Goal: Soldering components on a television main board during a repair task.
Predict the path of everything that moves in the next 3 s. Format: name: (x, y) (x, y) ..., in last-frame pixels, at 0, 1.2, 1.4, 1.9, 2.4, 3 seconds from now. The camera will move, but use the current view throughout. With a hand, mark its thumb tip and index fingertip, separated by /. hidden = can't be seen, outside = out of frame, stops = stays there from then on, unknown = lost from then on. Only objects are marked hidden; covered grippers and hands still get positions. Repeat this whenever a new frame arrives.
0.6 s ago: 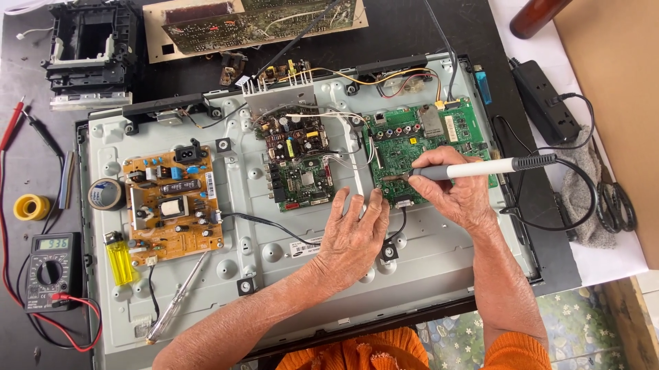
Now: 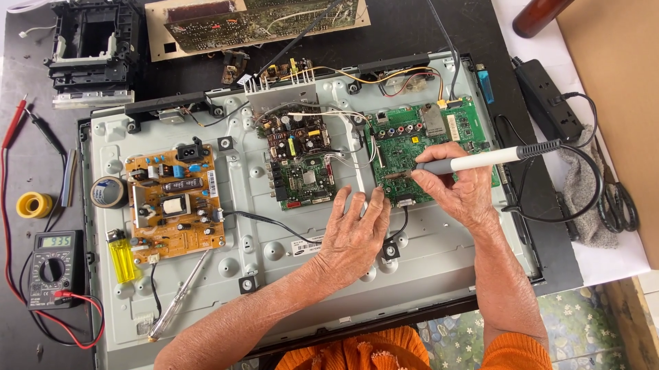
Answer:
white and grey soldering iron: (472, 161) (471, 166) (473, 169) (513, 166) (531, 154) (493, 151)
right hand: (415, 168)/(421, 159) (415, 172)/(423, 163) (415, 172)/(424, 164) (460, 165)/(453, 147) (514, 164)/(465, 145) (444, 158)/(442, 152)

